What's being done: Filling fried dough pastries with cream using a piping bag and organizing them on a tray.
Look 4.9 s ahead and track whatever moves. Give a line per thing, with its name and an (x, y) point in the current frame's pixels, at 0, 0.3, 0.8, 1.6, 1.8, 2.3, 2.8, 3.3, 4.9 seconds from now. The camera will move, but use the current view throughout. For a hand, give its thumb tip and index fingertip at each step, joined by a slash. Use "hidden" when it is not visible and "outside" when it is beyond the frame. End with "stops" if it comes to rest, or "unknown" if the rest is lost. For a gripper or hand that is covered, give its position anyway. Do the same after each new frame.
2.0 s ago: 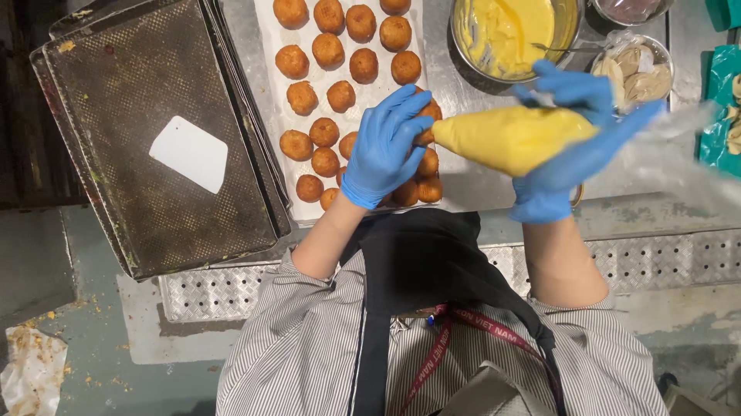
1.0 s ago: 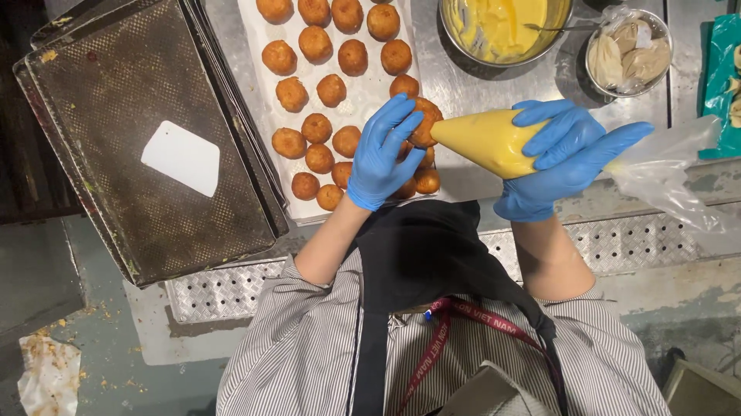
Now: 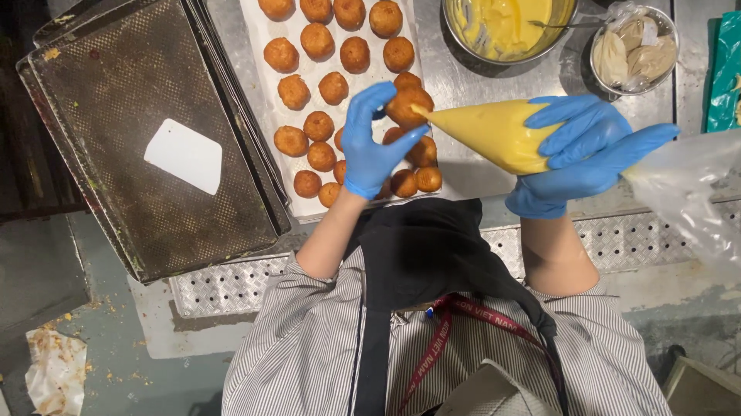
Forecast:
piping bag of yellow cream: (509, 135) (533, 137) (559, 159) (561, 186) (555, 187) (591, 165) (591, 166) (569, 175) (495, 187)
round fried dough pastry: (409, 107) (367, 96) (366, 104) stops
round fried dough pastry: (408, 83) (408, 83) (408, 95) (439, 115) (438, 118) (409, 74) (411, 81) stops
round fried dough pastry: (400, 119) (400, 119) (400, 119) (400, 119) (400, 119) (400, 119) (412, 112) (399, 106) (433, 124)
left hand: (418, 127)/(390, 91) (378, 104)/(368, 82) (412, 88)/(413, 84) (434, 135)/(419, 128) (436, 134)/(422, 122) (410, 84)/(413, 61) (425, 122)/(422, 93) (435, 149)/(416, 114) (429, 148)/(425, 142)
right hand: (632, 145)/(657, 105) (673, 134)/(629, 117) (696, 161)/(689, 122) (544, 212)/(616, 254) (542, 206)/(590, 245) (726, 163)/(694, 192) (734, 169)/outside (714, 192)/(724, 153) (524, 223)/(514, 243)

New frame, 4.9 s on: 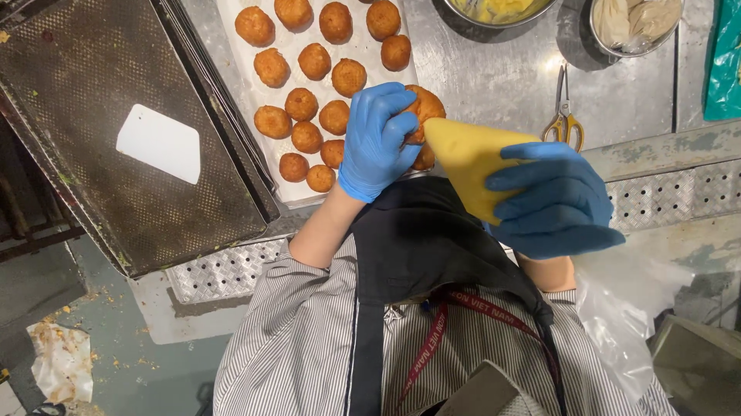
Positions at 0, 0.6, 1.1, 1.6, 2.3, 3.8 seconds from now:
piping bag of yellow cream: (492, 168) (504, 162) (534, 146) (567, 149) (548, 162) (495, 159)
round fried dough pastry: (421, 112) (425, 113) (411, 81) (403, 80) stops
round fried dough pastry: hidden hidden hidden (387, 112) (416, 115) (427, 112)
left hand: (419, 124)/(415, 119) (427, 127)/(408, 114) (416, 95)/(404, 65) (384, 110)/(385, 97) (422, 141)/(414, 95) (430, 134)/(432, 102)
right hand: (524, 208)/(512, 227) (599, 209)/(548, 221) (562, 177)/(721, 132) (715, 171)/outside (658, 181)/(631, 180) (538, 195)/(526, 220)

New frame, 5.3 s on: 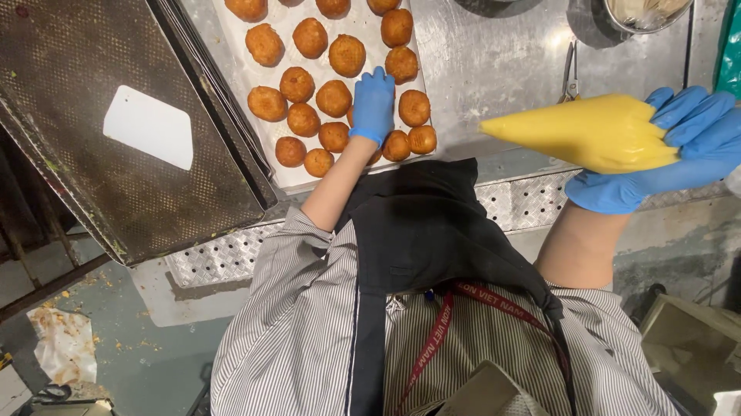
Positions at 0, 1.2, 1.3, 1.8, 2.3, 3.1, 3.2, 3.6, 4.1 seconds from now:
piping bag of yellow cream: (591, 133) (564, 173) (553, 173) (536, 148) (503, 115) (517, 138) (516, 138) (524, 128) (552, 118)
round fried dough pastry: (354, 117) (431, 122) (431, 119) (434, 109) (419, 108) (430, 112) (430, 112) (430, 110) (422, 89)
left hand: (384, 99)/(390, 89) (441, 145)/(431, 111) (442, 144)/(434, 111) (437, 131)/(445, 104) (426, 122)/(432, 91) (434, 130)/(432, 98) (435, 130)/(432, 99) (439, 132)/(427, 94) (432, 112)/(412, 68)
right hand: (724, 114)/(689, 142) (579, 201)/(634, 225) (560, 215)/(611, 237) (675, 215)/(633, 199) (595, 102)/(569, 106) (626, 185)/(668, 154) (659, 186)/(628, 160) (517, 161)/(729, 116) (658, 98)/(624, 119)

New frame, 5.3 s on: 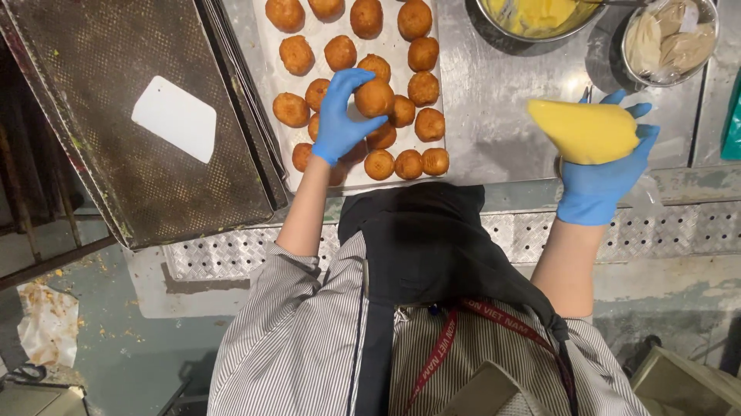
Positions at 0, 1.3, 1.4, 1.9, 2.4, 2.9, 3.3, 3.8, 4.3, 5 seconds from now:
piping bag of yellow cream: (585, 131) (522, 178) (520, 177) (493, 169) (497, 166) (514, 139) (561, 130) (556, 119) (543, 119) (565, 158)
round fried dough pastry: (373, 97) (414, 122) (418, 120) (430, 121) (433, 122) (408, 107) (356, 110) (363, 86) stops
round fried dough pastry: (318, 95) (318, 95) (318, 95) (318, 95) (318, 95) (318, 95) (318, 95) (318, 95) (329, 78) (402, 91)
left hand: (384, 117)/(373, 79) (425, 144)/(412, 136) (425, 145)/(416, 135) (435, 146)/(427, 141) (441, 146)/(420, 130) (424, 119)/(382, 82) (363, 111)/(360, 91) (373, 94)/(370, 69) (344, 88)/(321, 58) (425, 126)/(392, 75)
right hand: (653, 124)/(655, 129) (516, 227)/(701, 203) (505, 210)/(622, 217) (489, 193)/(522, 229) (593, 212)/(536, 222) (508, 196)/(691, 128) (618, 96)/(621, 117) (588, 98)/(591, 82) (589, 97)/(588, 87) (700, 142)/(643, 176)

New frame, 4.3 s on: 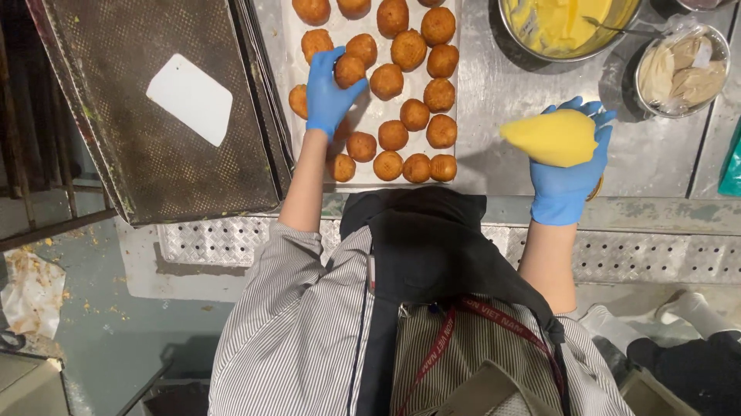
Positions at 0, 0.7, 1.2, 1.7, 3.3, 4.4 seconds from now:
piping bag of yellow cream: (556, 138) (579, 176) (583, 178) (590, 197) (514, 194) (578, 145)
round fried dough pastry: (350, 70) (437, 92) (441, 121) (454, 139) (455, 136) (351, 86)
left hand: (363, 82)/(345, 49) (446, 128)/(423, 72) (440, 137)/(427, 134) (451, 142)/(441, 140) (440, 141)/(443, 145) (299, 101)/(290, 77)
right hand: (603, 122)/(604, 111) (712, 174)/(654, 201) (710, 178)/(716, 175) (649, 206)/(664, 202) (609, 246)/(543, 256) (678, 137)/(643, 159)

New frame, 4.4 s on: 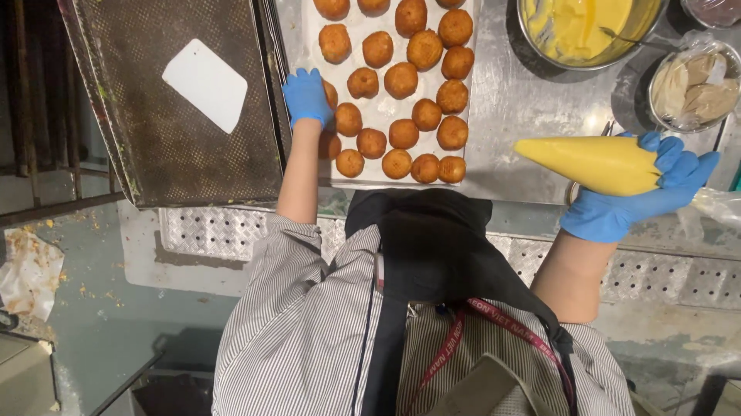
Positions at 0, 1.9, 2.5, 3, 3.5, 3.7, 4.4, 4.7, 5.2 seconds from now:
piping bag of yellow cream: (602, 163) (662, 233) (598, 238) (589, 232) (592, 233) (593, 220) (649, 170) (650, 168) (627, 205)
round fried dough pastry: (322, 96) (524, 141) (559, 139) (574, 138) (582, 126) (549, 118) (322, 92) (334, 87) (334, 87)
round fried dough pastry: (347, 119) (347, 119) (347, 119) (347, 119) (347, 119) (347, 119) (347, 119) (355, 125) (492, 120)
left hand: (323, 105)/(317, 81) (507, 171)/(514, 132) (516, 159)/(530, 143) (510, 154)/(541, 142) (522, 151)/(538, 123) (509, 148)/(505, 102) (328, 108)/(320, 83) (357, 131)/(358, 112) (500, 161)/(497, 95)
right hand: (706, 161)/(668, 181) outside outside/(612, 335) (680, 360)/(595, 313) (608, 268)/(662, 294) (576, 239)/(687, 271) (692, 152)/(684, 166) (697, 157)/(711, 170) outside

